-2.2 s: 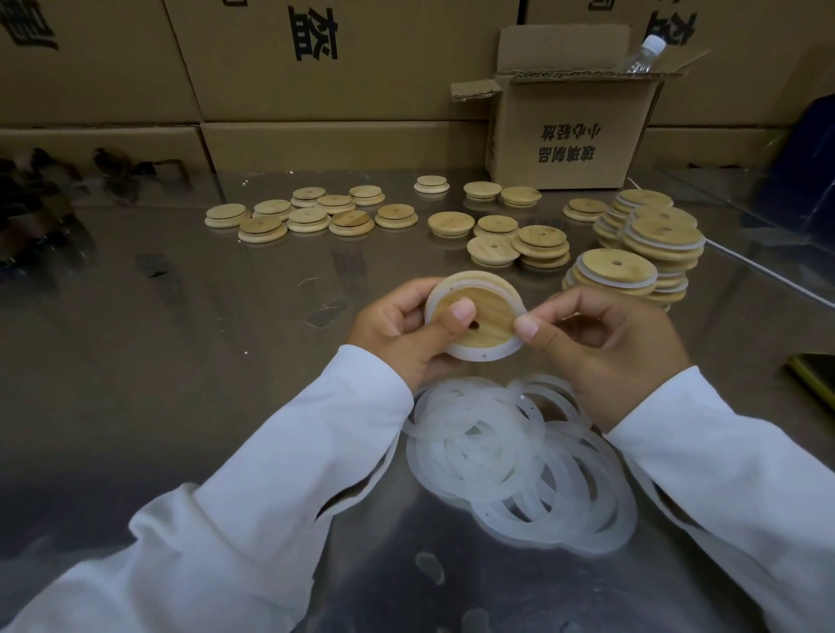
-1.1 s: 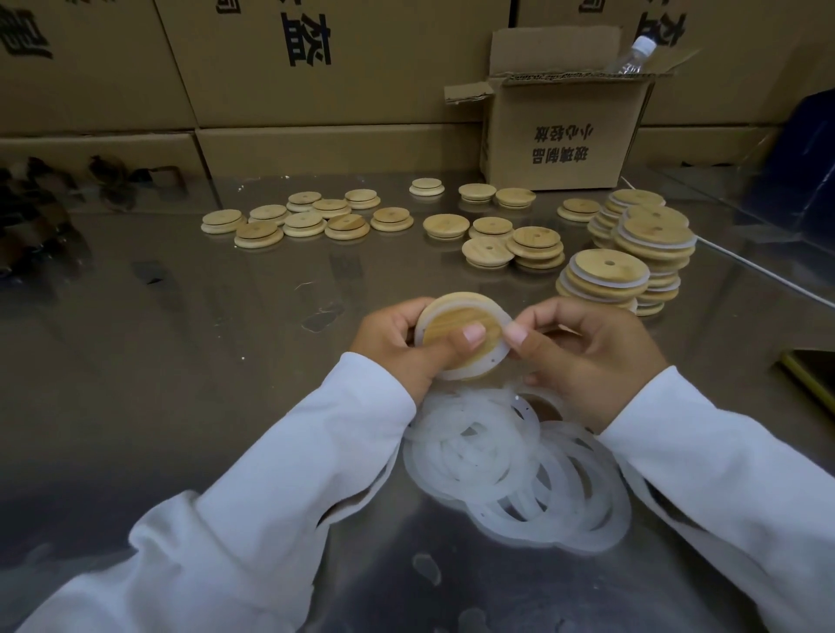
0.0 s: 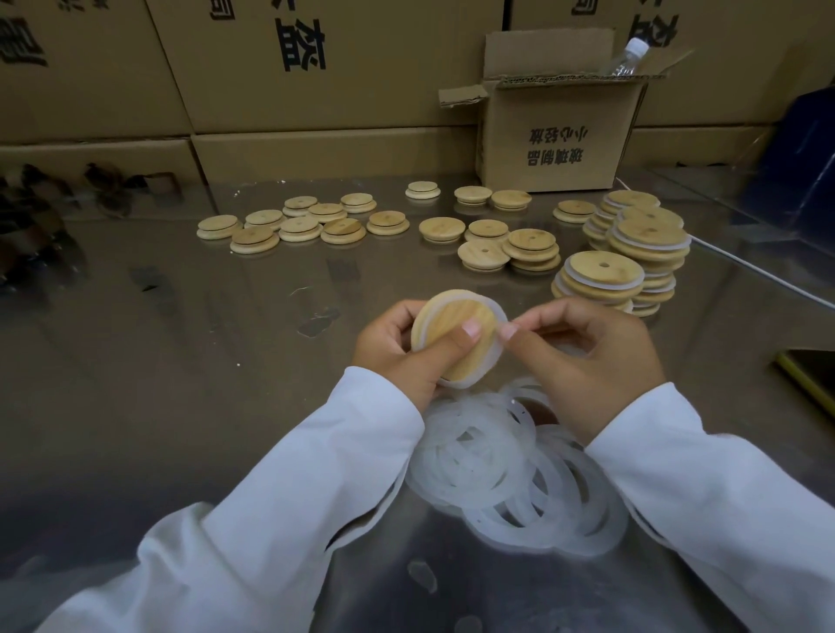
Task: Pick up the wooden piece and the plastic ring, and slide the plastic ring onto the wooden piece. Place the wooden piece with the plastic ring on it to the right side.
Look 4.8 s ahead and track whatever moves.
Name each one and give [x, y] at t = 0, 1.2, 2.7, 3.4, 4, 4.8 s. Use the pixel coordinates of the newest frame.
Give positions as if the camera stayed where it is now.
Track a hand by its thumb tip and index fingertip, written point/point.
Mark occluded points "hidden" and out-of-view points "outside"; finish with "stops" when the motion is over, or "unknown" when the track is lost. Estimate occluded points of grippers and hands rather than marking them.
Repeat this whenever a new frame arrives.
round wooden lid: [458, 338] [472, 334] [479, 343] [469, 341] [465, 338] [620, 247]
translucent plastic ring: [461, 339] [475, 336] [482, 344] [471, 343] [465, 341] [620, 253]
left hand: [482, 327]/[474, 316] [488, 339]/[461, 316] [478, 336]/[476, 324] [465, 332]/[460, 320] [462, 328]/[460, 319] [464, 321]/[463, 304]
right hand: [498, 323]/[505, 332] [502, 323]/[508, 330] [519, 305]/[518, 325] [505, 337]/[504, 324] [499, 325]/[508, 307] [638, 239]/[644, 266]

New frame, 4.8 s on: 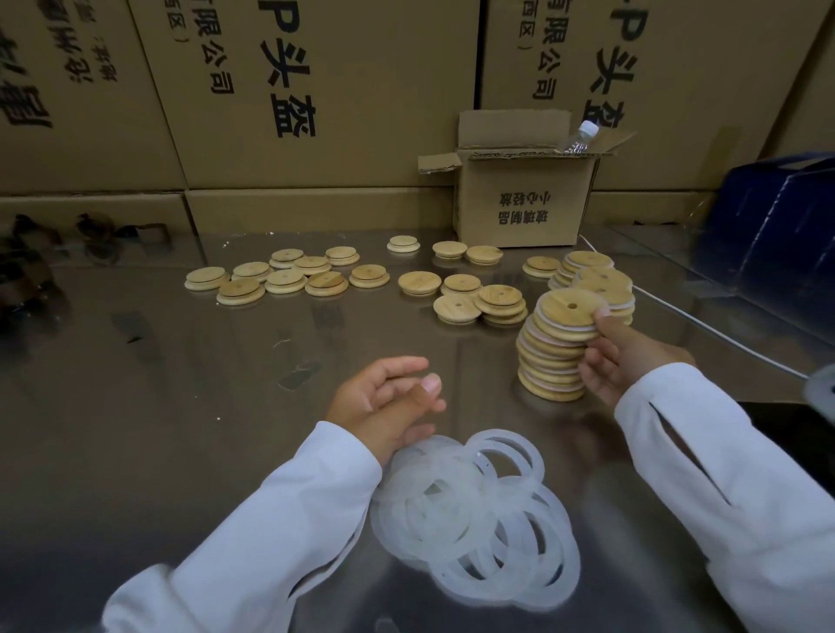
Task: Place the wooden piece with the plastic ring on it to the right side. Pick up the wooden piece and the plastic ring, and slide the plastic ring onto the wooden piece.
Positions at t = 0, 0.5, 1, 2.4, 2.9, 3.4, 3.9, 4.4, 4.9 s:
round wooden lid: [457, 308] [457, 308] [466, 307] [392, 379] [427, 392] [458, 417] [444, 403] stops
translucent plastic ring: hidden hidden hidden [447, 481] [472, 403] [466, 405] [449, 396] stops
left hand: [433, 377]/[432, 362] [421, 315]/[417, 303] [482, 315]/[456, 285] [405, 365]/[411, 348] [419, 358]/[449, 361] [460, 391]/[473, 380] [445, 379]/[461, 370] [443, 375]/[464, 379] [430, 367]/[458, 376]
right hand: [588, 302]/[594, 326] [576, 304]/[599, 314] [612, 295]/[618, 305] [458, 434]/[462, 442] [494, 366]/[484, 360] [478, 358]/[476, 360] [472, 370]/[469, 370] [474, 373]/[471, 379] [468, 373]/[469, 381]

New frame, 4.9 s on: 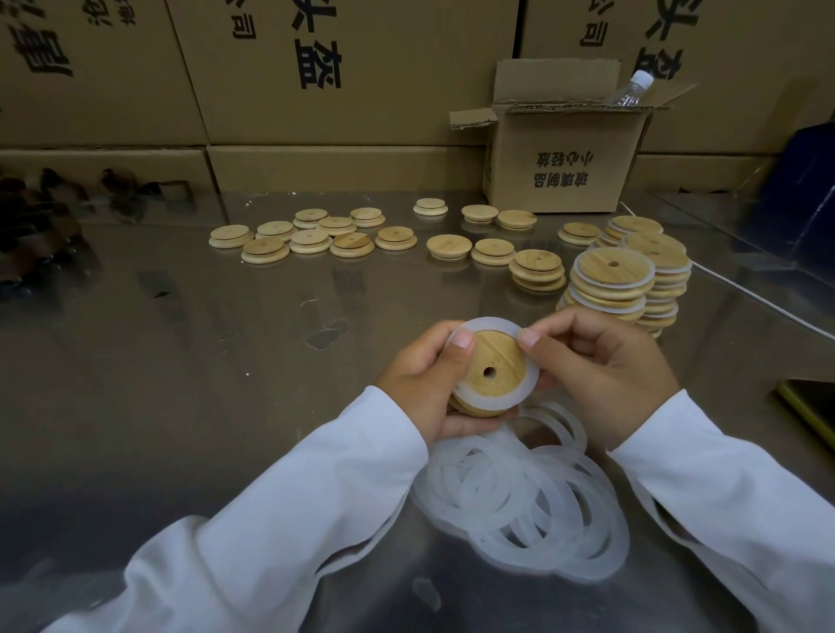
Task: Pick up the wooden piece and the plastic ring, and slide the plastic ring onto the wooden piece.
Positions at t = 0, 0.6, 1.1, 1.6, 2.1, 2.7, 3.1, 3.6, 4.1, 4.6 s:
round wooden lid: [488, 371] [487, 369] [479, 357] [471, 337] [481, 352] [478, 340] [483, 353] [471, 348] [469, 339] [467, 338]
translucent plastic ring: [492, 364] [488, 361] [481, 350] [472, 335] [482, 346] [479, 338] [483, 351] [473, 352] [472, 343] [469, 342]
left hand: [471, 328]/[501, 339] [475, 329]/[498, 335] [468, 326]/[488, 320] [456, 315]/[476, 301] [469, 342]/[480, 326] [465, 331]/[469, 314] [478, 352]/[480, 333] [473, 341]/[473, 325] [464, 331]/[468, 313] [459, 325]/[466, 309]
right hand: [512, 335]/[514, 344] [515, 335]/[518, 341] [516, 335]/[517, 346] [501, 346]/[514, 336] [517, 334]/[517, 342] [509, 335]/[518, 337] [513, 342]/[522, 346] [511, 340]/[515, 350] [509, 343]/[517, 359] [499, 347]/[509, 360]

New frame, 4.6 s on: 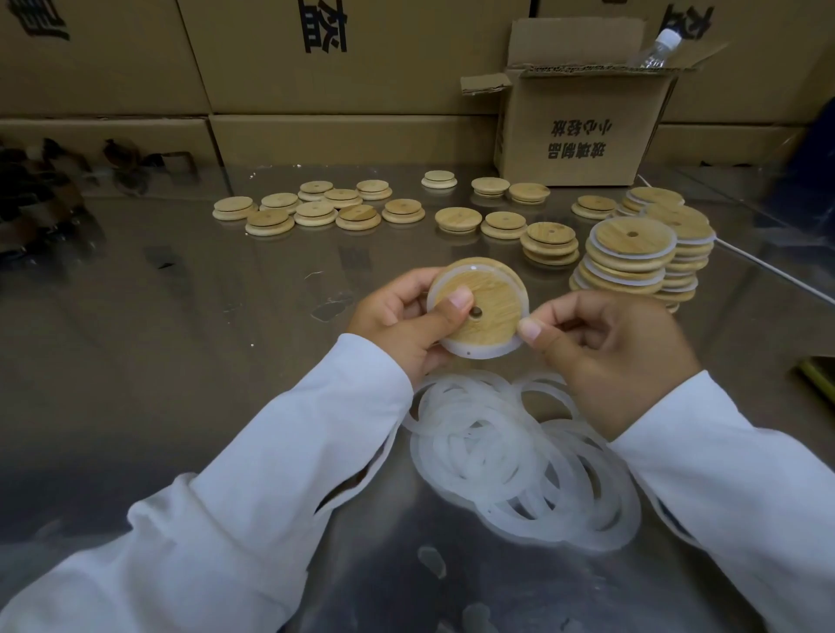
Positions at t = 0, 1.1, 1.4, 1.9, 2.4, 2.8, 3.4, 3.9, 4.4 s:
round wooden lid: [476, 308] [483, 332] [478, 326] [477, 319] [477, 322] [481, 322] stops
translucent plastic ring: [479, 312] [487, 336] [481, 332] [478, 323] [481, 326] stops
left hand: [469, 295]/[476, 278] [486, 321]/[488, 305] [475, 313]/[484, 297] [472, 308]/[477, 299] [470, 311]/[475, 300] [473, 310]/[477, 301] [471, 307]/[476, 300] [472, 309]/[473, 304] [481, 308]/[478, 301]
right hand: [510, 318]/[520, 330] [522, 321]/[530, 336] [520, 328]/[522, 343] [511, 327]/[514, 317] [510, 341]/[524, 326] [511, 343]/[535, 331] [516, 335]/[548, 331] [516, 341]/[537, 312] [511, 342]/[533, 318]

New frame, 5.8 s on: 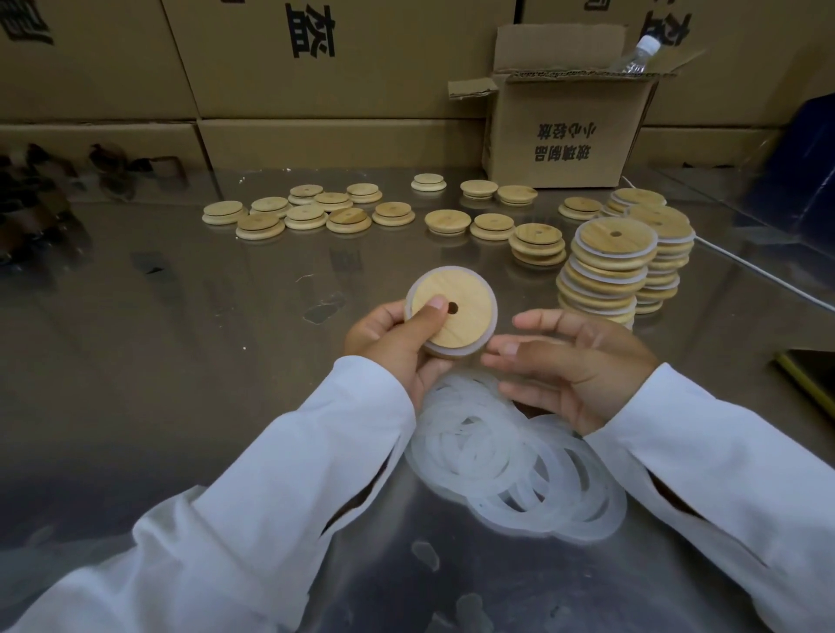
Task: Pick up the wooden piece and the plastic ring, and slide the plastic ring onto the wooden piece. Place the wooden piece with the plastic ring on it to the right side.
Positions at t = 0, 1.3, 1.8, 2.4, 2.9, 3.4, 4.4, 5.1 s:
round wooden lid: [451, 311] [447, 308] [441, 302] [534, 279] stops
translucent plastic ring: [451, 312] [449, 309] [442, 303] [535, 283] stops
round wooden lid: [538, 236] [538, 236] [538, 236] [542, 233] [528, 225] [518, 281] [427, 293] [484, 322]
translucent plastic ring: hidden hidden hidden hidden hidden hidden [457, 393] [498, 310]
left hand: [445, 300]/[442, 302] [440, 306]/[428, 295] [433, 294]/[417, 290] [538, 250]/[505, 226] [543, 235]/[524, 198] [538, 338]/[560, 233] [418, 272]/[420, 272] [477, 282]/[504, 282]
right hand: [494, 350]/[504, 320] [508, 337]/[525, 324] [495, 336]/[512, 327] [504, 327]/[521, 318] [510, 326]/[528, 316] [523, 284]/[520, 300] [478, 375]/[485, 378] [529, 296]/[529, 299]

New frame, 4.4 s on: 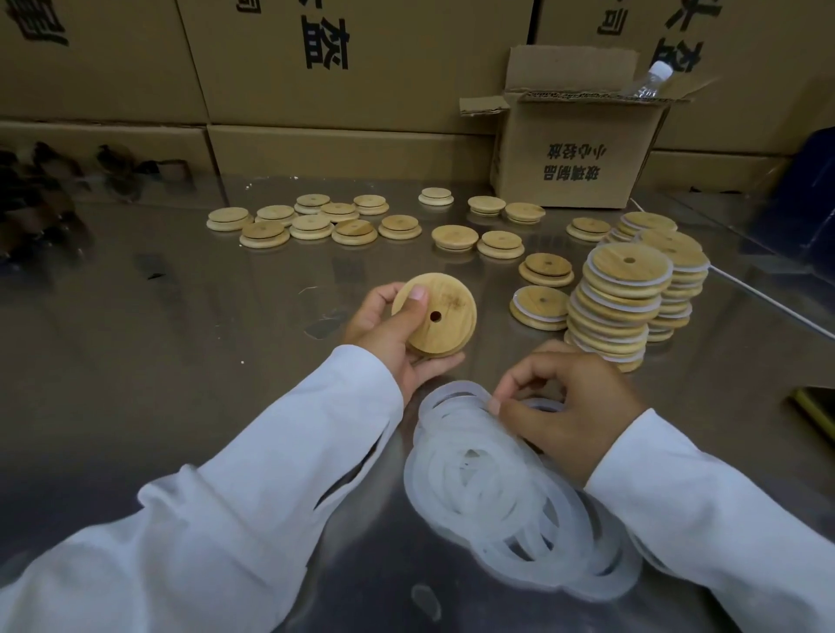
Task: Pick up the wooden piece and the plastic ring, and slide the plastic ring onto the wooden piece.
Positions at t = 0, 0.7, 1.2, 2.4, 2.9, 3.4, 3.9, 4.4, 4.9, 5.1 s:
round wooden lid: [434, 315] [497, 350] [508, 352] [498, 334] [504, 361] [508, 338] [508, 350] [512, 365] [512, 341] [509, 337]
translucent plastic ring: [462, 420] [508, 335] [507, 342] [497, 328] [500, 355] [504, 339] [509, 349] [510, 365] [508, 341] [506, 337]
left hand: [425, 291]/[427, 291] [488, 306]/[515, 306] [490, 319]/[516, 314] [482, 309]/[498, 305] [493, 337]/[499, 330] [501, 333]/[495, 313] [503, 355]/[495, 323] [516, 360]/[503, 348] [492, 335]/[495, 318] [487, 329]/[492, 313]
right hand: [485, 401]/[492, 407] [541, 323]/[541, 326] [540, 322]/[543, 328] [523, 333]/[539, 331] [526, 337]/[534, 339] [542, 322]/[543, 323] [541, 325]/[545, 332] [535, 330]/[538, 342] [541, 315]/[548, 330] [543, 315]/[548, 332]

